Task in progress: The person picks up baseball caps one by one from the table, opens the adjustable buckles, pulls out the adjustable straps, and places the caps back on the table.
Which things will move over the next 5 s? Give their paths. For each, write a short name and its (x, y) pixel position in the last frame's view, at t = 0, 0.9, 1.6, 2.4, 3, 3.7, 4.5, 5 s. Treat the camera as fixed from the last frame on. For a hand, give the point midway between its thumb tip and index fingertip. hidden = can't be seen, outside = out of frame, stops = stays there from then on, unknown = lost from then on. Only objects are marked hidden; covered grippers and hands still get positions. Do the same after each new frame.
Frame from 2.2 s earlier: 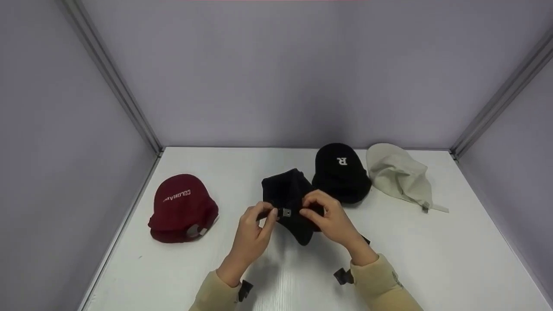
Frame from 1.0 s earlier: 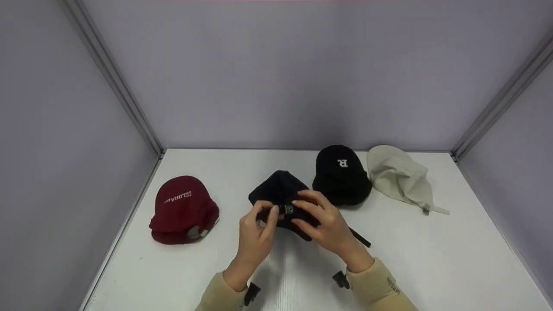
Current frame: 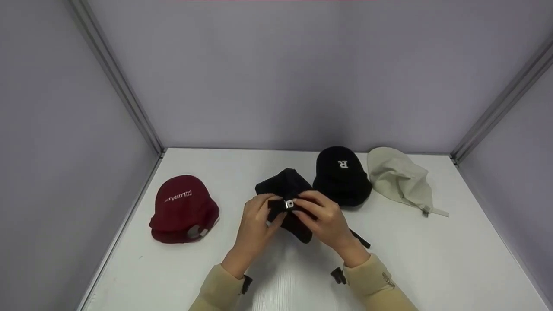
dark navy baseball cap: (287, 202) (288, 233) (289, 252) (290, 252) (290, 248) (293, 244) (294, 243) (298, 237)
right hand: (293, 206) (294, 205) (293, 205) (297, 202) (299, 199) (307, 193) (310, 190) (313, 185)

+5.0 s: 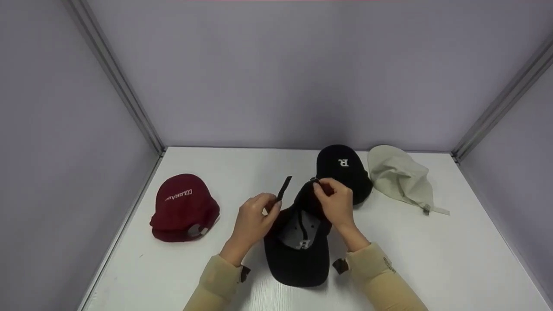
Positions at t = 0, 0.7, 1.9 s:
left hand: (278, 203) (269, 205) (261, 196)
right hand: (313, 184) (317, 183) (328, 216)

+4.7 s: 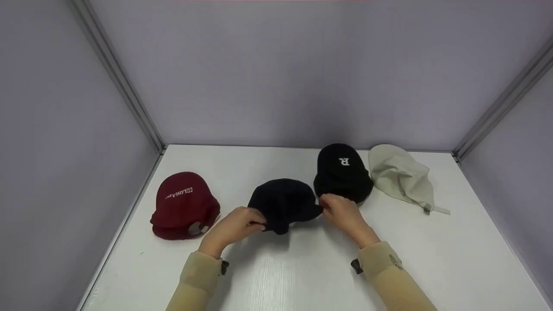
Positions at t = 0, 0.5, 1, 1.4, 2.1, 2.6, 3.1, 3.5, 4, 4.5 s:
dark navy baseball cap: (283, 203) (285, 205) (284, 210) (284, 206) (283, 185) (283, 176) (283, 175) (281, 171) stops
left hand: (264, 229) (263, 227) (271, 222) (275, 218) (275, 195) (276, 191) (276, 201) (274, 199) (276, 196) (271, 201)
right hand: (322, 208) (320, 212) (307, 220) (297, 218) (291, 203) (292, 197) (293, 202) (292, 199) (294, 199) (288, 202)

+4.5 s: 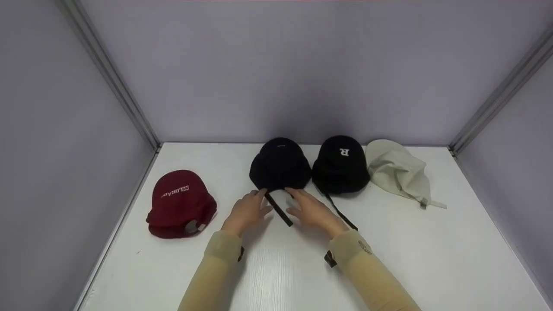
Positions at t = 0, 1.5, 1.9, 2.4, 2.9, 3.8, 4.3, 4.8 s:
burgundy baseball cap with white lettering: (181, 205) (181, 205) (181, 205) (182, 205) (192, 213) (217, 227) (230, 233) (247, 212)
left hand: (268, 198) (206, 210) (176, 223) (175, 219) (193, 219) (219, 223) (221, 212) (225, 203)
right hand: (285, 199) (247, 219) (241, 220) (232, 221) (230, 222) (238, 221) (243, 213) (258, 195)

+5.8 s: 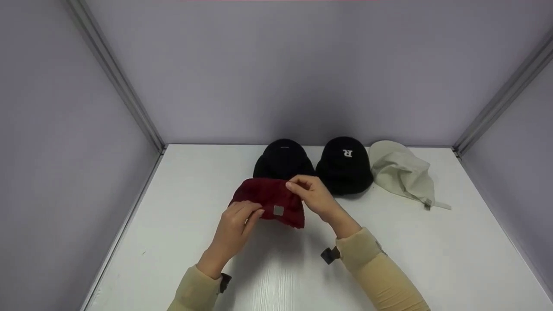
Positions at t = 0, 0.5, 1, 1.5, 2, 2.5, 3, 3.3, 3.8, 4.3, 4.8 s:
burgundy baseball cap with white lettering: (268, 201) (271, 197) (270, 197) (271, 198) (268, 199) (263, 199) (265, 197) (281, 212) (291, 234) (294, 237) (297, 237)
left hand: (263, 211) (267, 202) (266, 201) (272, 203) (287, 206) (278, 200) (281, 186) (282, 178) (281, 183) stops
right hand: (284, 188) (299, 180) (303, 204) (303, 202) (293, 203) (295, 205) (286, 200) (288, 196) (294, 203) (298, 195) (303, 194)

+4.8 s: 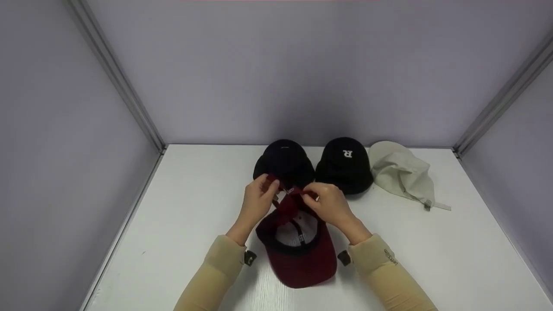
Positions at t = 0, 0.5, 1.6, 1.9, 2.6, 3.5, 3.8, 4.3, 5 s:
burgundy baseball cap with white lettering: (296, 238) (299, 238) (300, 238) (300, 238) (298, 238) (299, 236) (301, 230) stops
left hand: (278, 184) (289, 196) (293, 195) (292, 193) (289, 194) (282, 194) (272, 189) (267, 195) (267, 194)
right hand: (303, 194) (302, 192) (301, 191) (301, 190) (304, 190) (310, 184) (313, 179) (313, 178) (320, 185)

